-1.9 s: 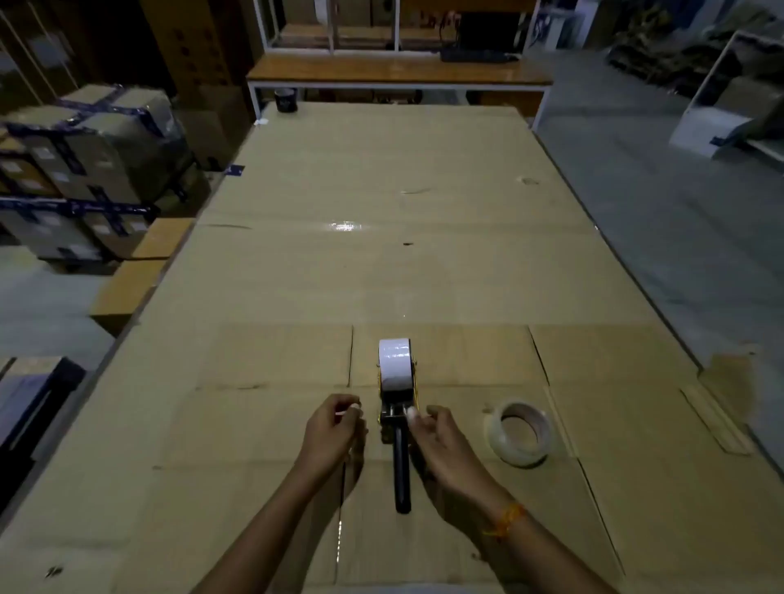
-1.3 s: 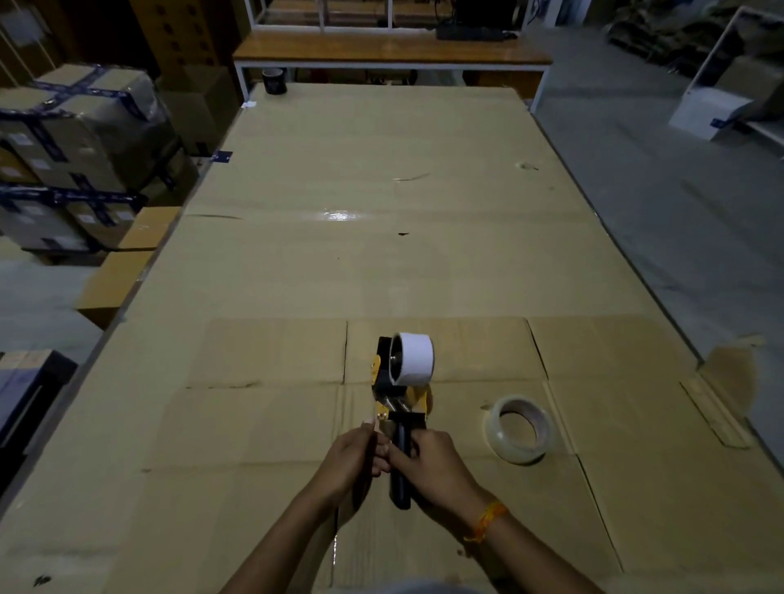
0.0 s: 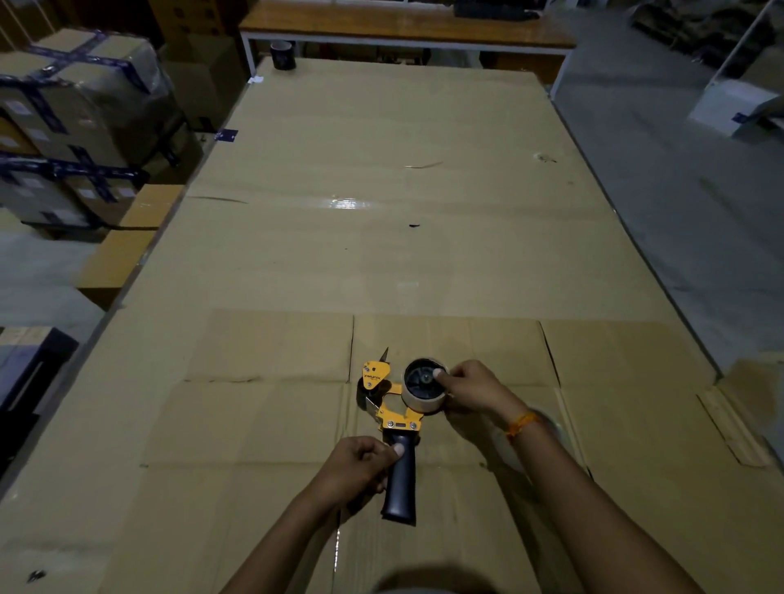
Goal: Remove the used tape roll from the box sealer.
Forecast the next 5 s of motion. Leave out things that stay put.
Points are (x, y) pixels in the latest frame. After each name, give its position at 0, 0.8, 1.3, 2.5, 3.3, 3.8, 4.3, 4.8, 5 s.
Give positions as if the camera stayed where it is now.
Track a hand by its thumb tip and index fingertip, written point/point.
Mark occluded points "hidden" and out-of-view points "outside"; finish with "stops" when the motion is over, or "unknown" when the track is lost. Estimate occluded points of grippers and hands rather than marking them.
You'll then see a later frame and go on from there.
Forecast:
yellow and black tape dispenser: (398, 419) (399, 419) (399, 419) (399, 422) (396, 424) (382, 436) (383, 425) (387, 422) (388, 419)
empty white tape core: (424, 385) (425, 385) (424, 385) (414, 383) (411, 379) (404, 385) (412, 369) (414, 359) (410, 357)
left hand: (400, 447)/(393, 467) (399, 449)/(390, 469) (400, 447)/(392, 467) (405, 353)/(396, 338) (400, 369)/(392, 371) (387, 364)/(394, 363) (431, 401)/(401, 349) (427, 382)/(398, 347) (424, 382)/(393, 345)
right hand: (435, 370)/(449, 396) (432, 383)/(452, 378) (437, 381)/(453, 375) (428, 377)/(437, 380) (420, 377)/(437, 376) (404, 418)/(402, 366) (409, 395)/(409, 358) (412, 388)/(407, 337) (413, 389)/(405, 340)

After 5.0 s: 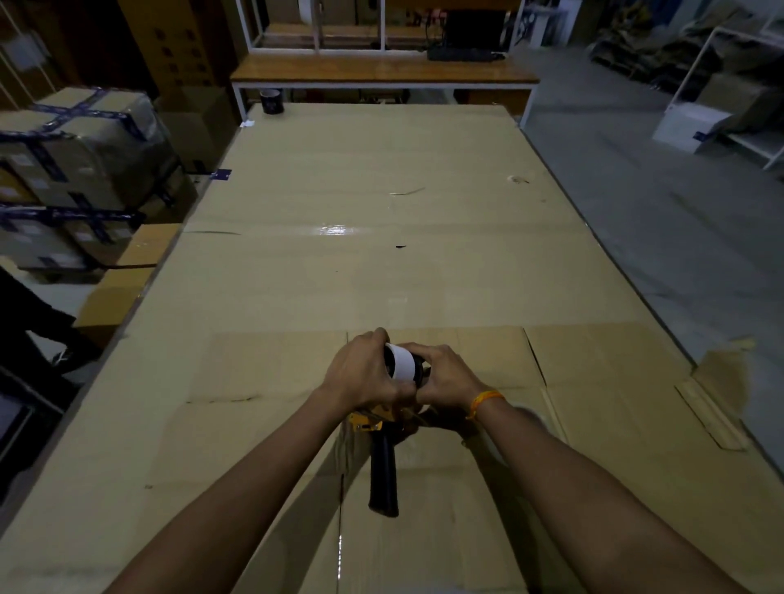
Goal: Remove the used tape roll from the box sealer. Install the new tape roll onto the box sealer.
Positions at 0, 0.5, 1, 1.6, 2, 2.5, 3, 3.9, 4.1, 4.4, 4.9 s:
yellow and black tape dispenser: (382, 423) (382, 426) (382, 432) (384, 433) (389, 421) (384, 420) (395, 421) (398, 415) (398, 415) (393, 414) (385, 415)
empty white tape core: (401, 364) (404, 367) (404, 373) (404, 375) (395, 361) (397, 349) (432, 362) (487, 374) stops
full clear tape roll: (527, 421) (527, 421) (527, 421) (527, 421) (527, 421) (527, 421) (527, 421) (521, 430) (506, 423) (438, 373) (399, 370)
left hand: (415, 385)/(385, 354) (417, 394)/(390, 354) (417, 401)/(393, 361) (422, 395)/(391, 364) (418, 356)/(402, 351) (426, 360)/(388, 329) (451, 381)/(435, 338) (389, 418)/(385, 407) (386, 426)/(378, 415) (385, 426)/(376, 413) (365, 438)/(358, 428)
right hand: (406, 394)/(396, 349) (407, 398)/(400, 357) (404, 406)/(401, 364) (406, 408)/(398, 362) (413, 405)/(409, 371) (400, 412)/(405, 359) (430, 386)/(438, 333) (490, 459)/(515, 404) (474, 446)/(499, 393) (412, 397)/(446, 337) (389, 394)/(411, 337)

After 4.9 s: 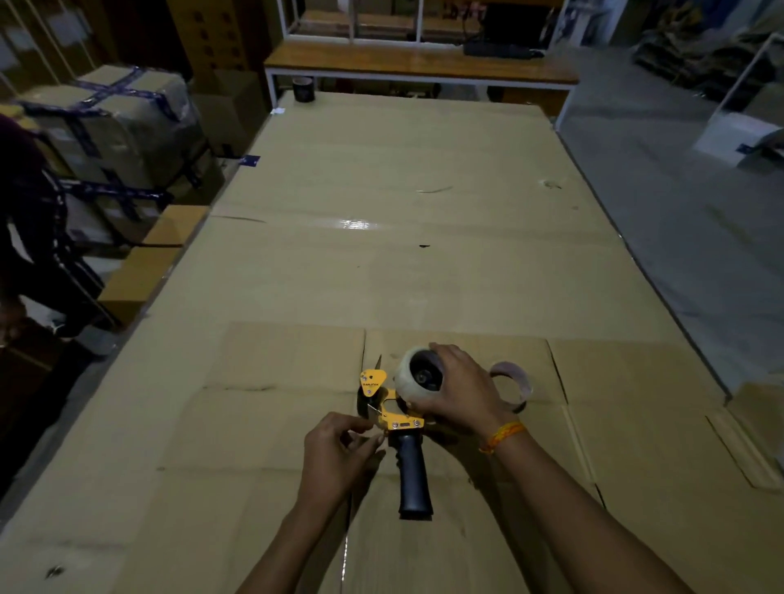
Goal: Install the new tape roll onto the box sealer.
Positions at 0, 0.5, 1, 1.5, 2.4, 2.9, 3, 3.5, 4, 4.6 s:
yellow and black tape dispenser: (401, 420) (403, 421) (401, 423) (394, 424) (401, 428) (414, 428) (414, 428) (412, 427) (417, 426) (433, 419)
left hand: (378, 441)/(372, 430) (387, 446)/(381, 440) (384, 445)/(374, 440) (429, 498)/(387, 508) (370, 424)/(364, 432) (404, 407)/(386, 395) (404, 407)/(383, 396) (390, 404)/(383, 396) (397, 414)/(392, 419) (399, 424)/(385, 429)
right hand: (405, 399)/(432, 342) (412, 403)/(417, 352) (425, 404)/(404, 359) (392, 439)/(388, 411) (405, 454)/(403, 411) (406, 471)/(443, 462) (408, 469)/(442, 462) (405, 463)/(427, 461) (420, 454)/(436, 447) (436, 447)/(452, 444)

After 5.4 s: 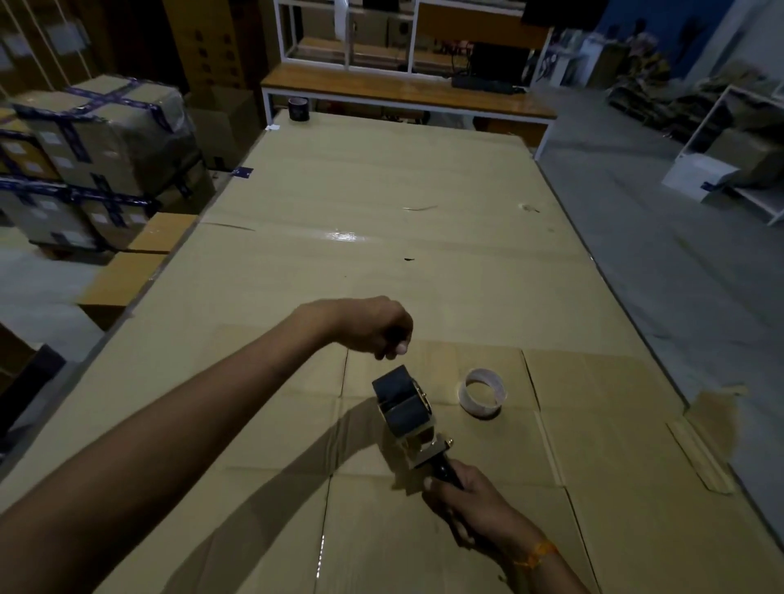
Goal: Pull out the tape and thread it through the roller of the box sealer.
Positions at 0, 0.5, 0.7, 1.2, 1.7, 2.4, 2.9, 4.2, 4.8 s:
yellow and black tape dispenser: (418, 435) (427, 427) (425, 427) (423, 430) (427, 433) (427, 431) (424, 435) (424, 437) (434, 433)
left hand: (391, 345)/(396, 348) (424, 443)/(401, 392) (427, 433)/(406, 401) (419, 405)/(415, 407) (422, 371)/(417, 374) (420, 343)/(412, 342) (415, 362)/(405, 368) (412, 360)/(418, 364) (425, 362)/(424, 369)
right hand: (424, 477)/(418, 480) (419, 467)/(421, 486) (417, 468)/(425, 489) (413, 471)/(421, 489) (421, 482)/(431, 503) (422, 478)/(428, 500) (422, 482)/(425, 500) (416, 483)/(425, 502) (409, 458)/(413, 481)

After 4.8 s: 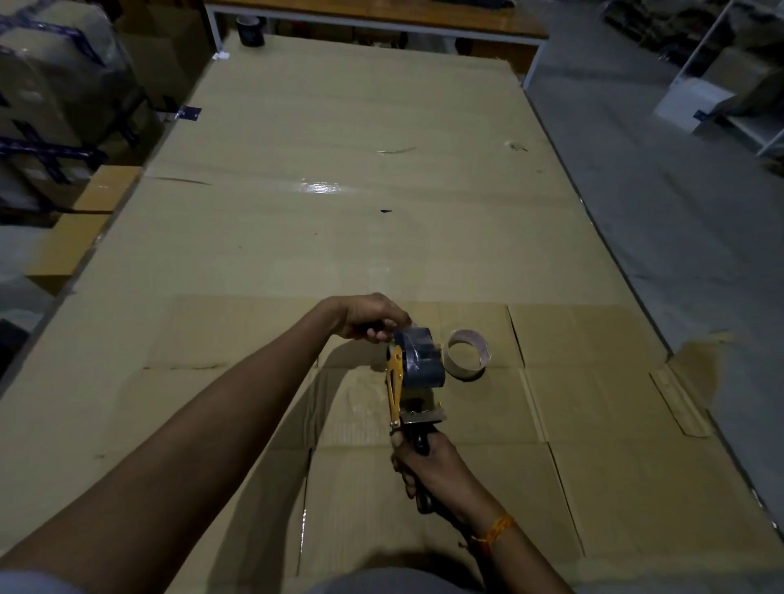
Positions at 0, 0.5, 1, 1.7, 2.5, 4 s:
yellow and black tape dispenser: (415, 404) (406, 386) (409, 379) (413, 388) (409, 377) (377, 396)
full clear tape roll: hidden hidden hidden (429, 346) (417, 337) (396, 357)
left hand: (404, 328)/(404, 336) (392, 289)/(397, 296) (397, 290)/(412, 298) (399, 301)/(409, 312) (369, 294)/(376, 291) (264, 380)/(265, 377)
right hand: (389, 432)/(395, 453) (416, 392)/(396, 427) (410, 381)/(400, 432) (407, 387)/(397, 420) (392, 397)/(404, 415) (360, 421)/(372, 437)

